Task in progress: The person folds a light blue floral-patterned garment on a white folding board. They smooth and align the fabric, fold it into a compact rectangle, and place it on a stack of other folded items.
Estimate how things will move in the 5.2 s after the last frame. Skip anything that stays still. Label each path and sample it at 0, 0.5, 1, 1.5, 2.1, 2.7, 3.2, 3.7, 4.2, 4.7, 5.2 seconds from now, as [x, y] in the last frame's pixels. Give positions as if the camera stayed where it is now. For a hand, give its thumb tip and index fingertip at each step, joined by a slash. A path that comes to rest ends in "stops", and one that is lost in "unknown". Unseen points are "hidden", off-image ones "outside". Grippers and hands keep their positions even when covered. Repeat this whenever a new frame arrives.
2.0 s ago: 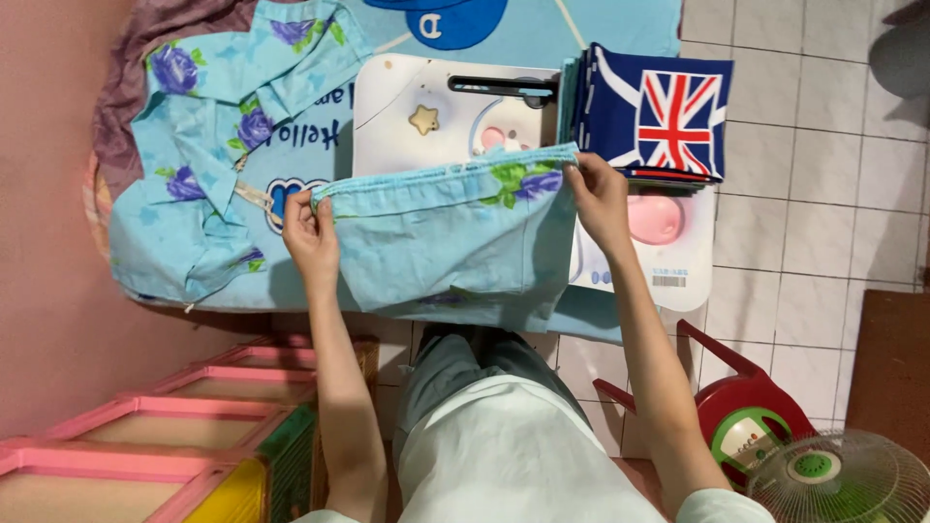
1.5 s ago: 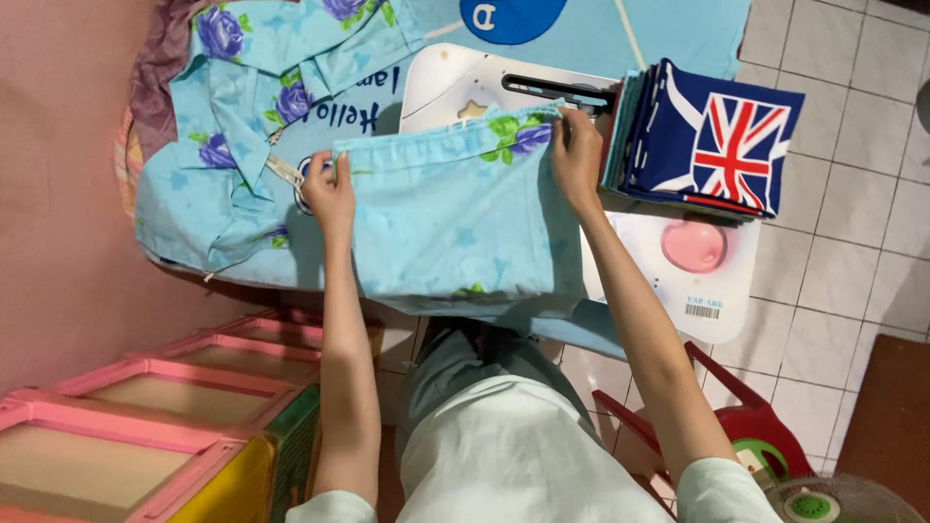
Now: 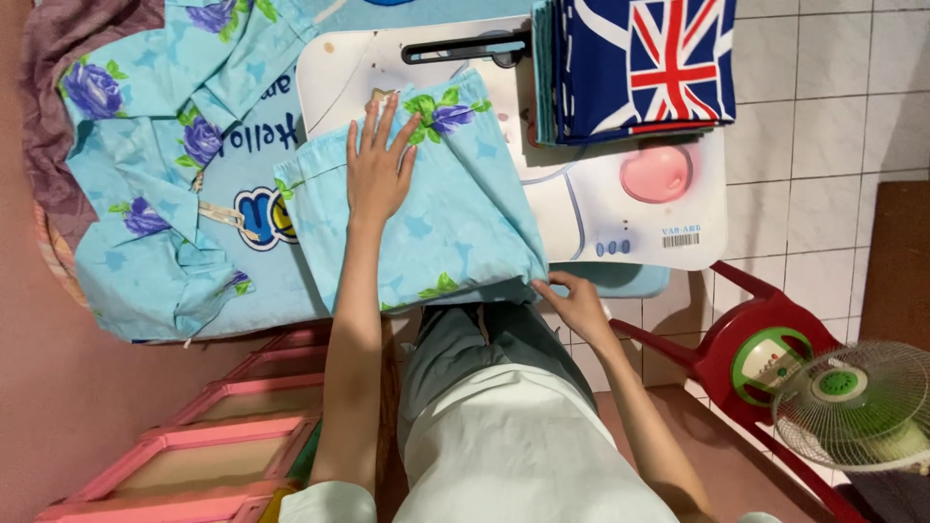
light blue floral garment: [418, 200] [436, 196] [437, 208] [428, 228] [430, 225] [431, 248] [417, 260] [414, 224] [415, 238] [422, 261] [453, 321]
left hand: [415, 146]/[418, 112] [418, 147]/[425, 118] [511, 222]/[502, 185] [448, 288]/[422, 261] [383, 311]/[363, 300] [387, 372]/[394, 362] [287, 313]/[308, 319] [300, 289]/[318, 303] [313, 316]/[330, 335] [321, 355]/[341, 378] [392, 461]/[389, 453]
right hand: [534, 286]/[536, 282] [557, 284]/[553, 284] [570, 291]/[565, 286] [568, 296]/[566, 283] [579, 301]/[578, 294] [576, 299]/[573, 297] [566, 237]/[558, 245] [544, 207]/[540, 217] [551, 252]/[565, 224] [575, 320]/[558, 281] [623, 355]/[611, 350]

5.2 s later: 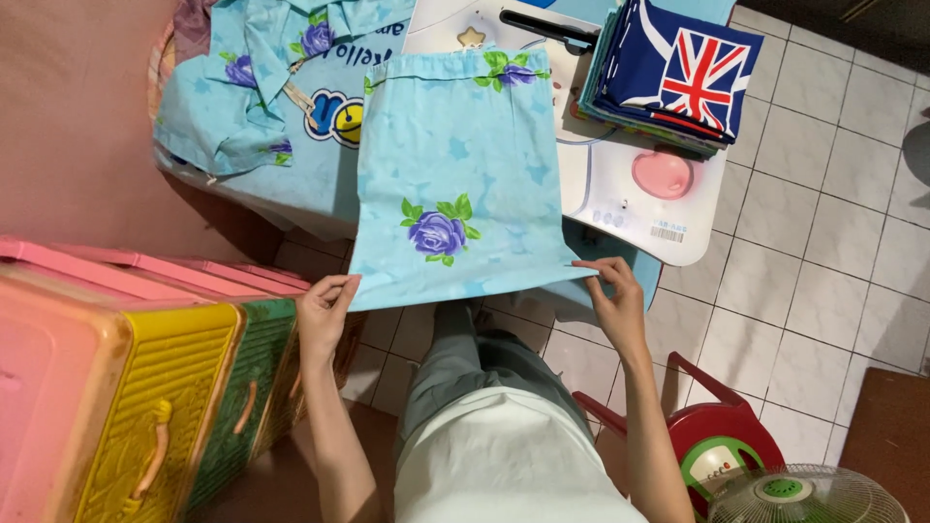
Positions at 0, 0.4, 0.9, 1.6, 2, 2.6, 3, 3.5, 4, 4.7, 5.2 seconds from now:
light blue floral garment: [459, 177] [463, 169] [454, 118] [451, 130] [453, 121] [458, 134] [460, 143] [460, 144] [445, 165] [437, 269] [447, 279]
left hand: [357, 282]/[357, 278] [357, 289]/[356, 271] [318, 134]/[315, 150] [352, 85]/[355, 96] [368, 147]/[372, 165] [384, 222]/[377, 213] [366, 207]/[369, 208] [383, 229]/[381, 221] [351, 222]/[347, 218] [316, 262]/[310, 261] [335, 267]/[319, 267]
right hand: [583, 275]/[574, 264] [595, 257]/[580, 251] [591, 106]/[584, 100] [549, 55]/[544, 59] [539, 108]/[541, 88] [540, 203]/[538, 191] [552, 208]/[545, 192] [551, 209]/[543, 195] [550, 215]/[549, 197] [554, 286]/[563, 263] [555, 304]/[568, 282]

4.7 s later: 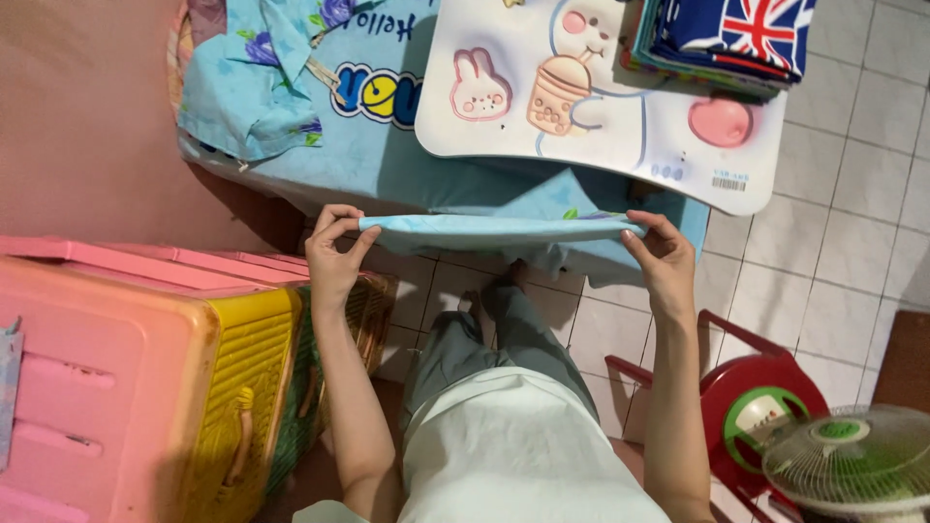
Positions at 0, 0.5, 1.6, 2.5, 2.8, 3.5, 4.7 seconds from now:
light blue floral garment: [501, 228] [510, 239] [531, 208] [538, 127] [516, 114] [497, 61] [500, 62]
left hand: [380, 229]/[374, 228] [396, 234]/[380, 235] [419, 189]/[415, 184] [436, 74]/[429, 73] [423, 59]/[416, 60] [398, 93]/[388, 88] [421, 78]/[422, 92]
right hand: [619, 239]/[628, 215] [621, 257]/[634, 234] [644, 219]/[647, 214] [664, 97]/[654, 88] [632, 90]/[616, 85] outside [545, 129]/[552, 109]

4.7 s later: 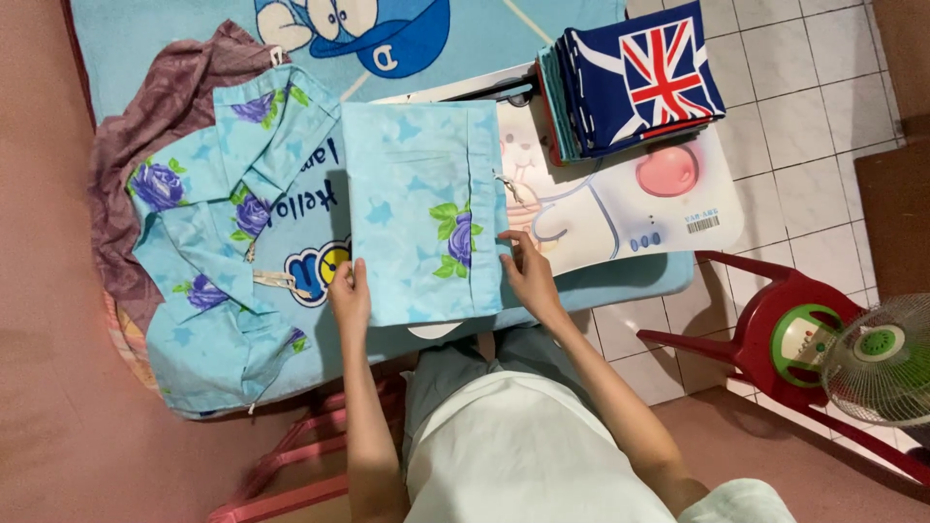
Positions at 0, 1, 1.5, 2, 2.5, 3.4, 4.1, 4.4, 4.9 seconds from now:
light blue floral garment: [426, 212] [437, 215] [443, 219] [453, 215] [456, 214] [449, 201] [444, 202] [443, 199] [439, 191]
left hand: [357, 262]/[365, 272] [473, 297]/[431, 284] [523, 296]/[501, 259] [449, 338]/[420, 311] [446, 344]/[430, 306] [432, 258]/[401, 238] [427, 246]/[393, 226] [424, 239]/[390, 220] [382, 171]/[349, 153]
right hand: [502, 258]/[499, 238] [520, 246]/[530, 244] [523, 256]/[523, 218] [540, 248]/[519, 234] [547, 246]/[526, 229] [510, 191]/[493, 158] [486, 154]/[468, 129] [480, 147]/[464, 118] [467, 122]/[448, 97]

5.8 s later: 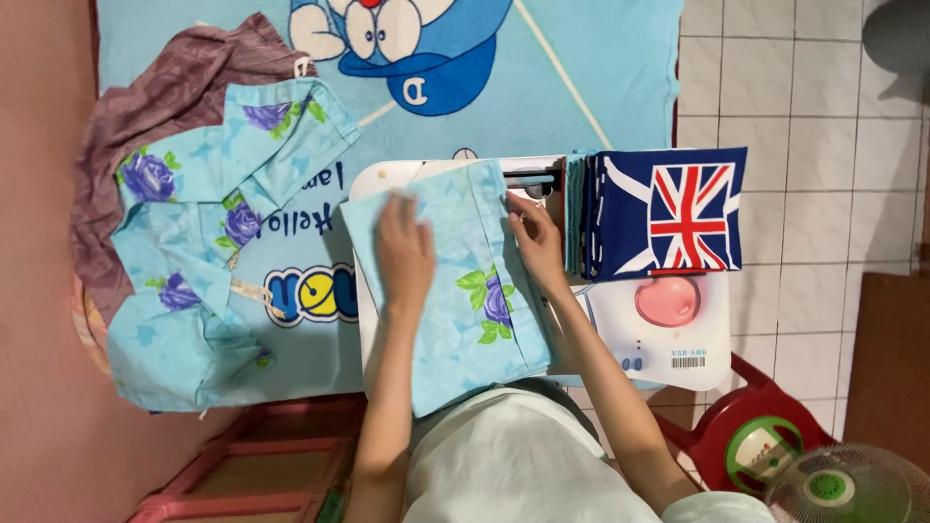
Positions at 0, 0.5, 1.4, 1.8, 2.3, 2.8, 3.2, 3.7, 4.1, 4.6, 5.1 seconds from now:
left hand: [429, 220]/[418, 194] [499, 221]/[515, 213] [500, 231]/[504, 216] [487, 277]/[479, 244] [446, 307]/[415, 282] [478, 271]/[461, 239] [434, 212]/[409, 179] [477, 220]/[449, 188] [434, 276]/[389, 261] [445, 343]/[409, 323] [388, 366]/[396, 335]
right hand: [507, 217]/[506, 192] [533, 225]/[532, 198] [513, 226]/[510, 210] [507, 278]/[502, 243] [497, 296]/[490, 260] [487, 249]/[481, 213] [479, 220]/[473, 182] [479, 221]/[472, 184] [484, 236]/[484, 199] [497, 324]/[495, 286] [547, 305]/[506, 293]

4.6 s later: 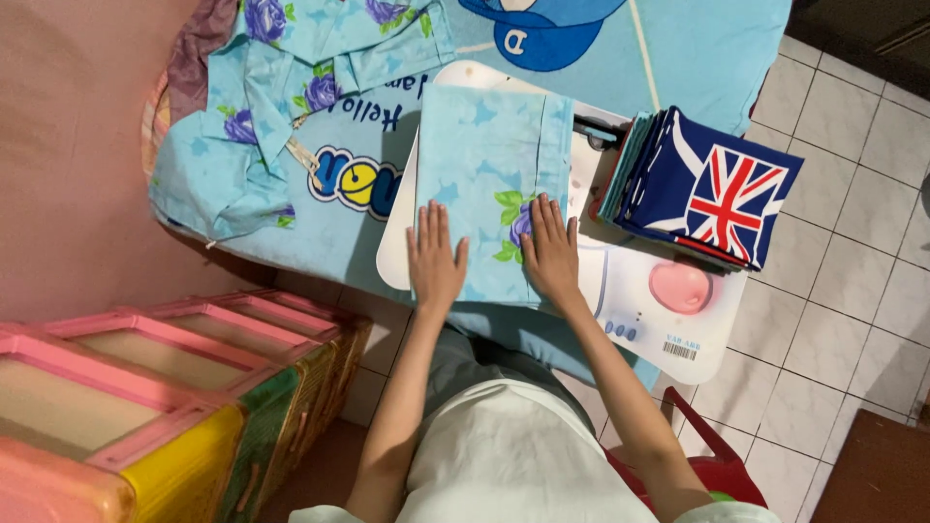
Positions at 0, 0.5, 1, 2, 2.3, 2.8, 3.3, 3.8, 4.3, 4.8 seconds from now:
light blue floral garment: [491, 196] [491, 191] [490, 197] [499, 216] [501, 199] [500, 195] [501, 194] [499, 195] [502, 189] [507, 189]
left hand: [467, 237]/[444, 207] [408, 242]/[428, 212] [416, 224]/[442, 199] [421, 221]/[417, 227] [435, 192]/[427, 211] [438, 186]/[430, 195] [478, 194]/[465, 163] [478, 173]/[464, 143] [471, 167]/[456, 134] [469, 168]/[455, 134]
right hand: [521, 235]/[532, 199] [572, 234]/[541, 204] [561, 245]/[532, 204] [567, 256]/[564, 262] [562, 214]/[564, 252] [558, 212]/[561, 227] [560, 215]/[564, 230] [561, 208]/[563, 231] [549, 186]/[559, 158] [471, 204]/[476, 168]

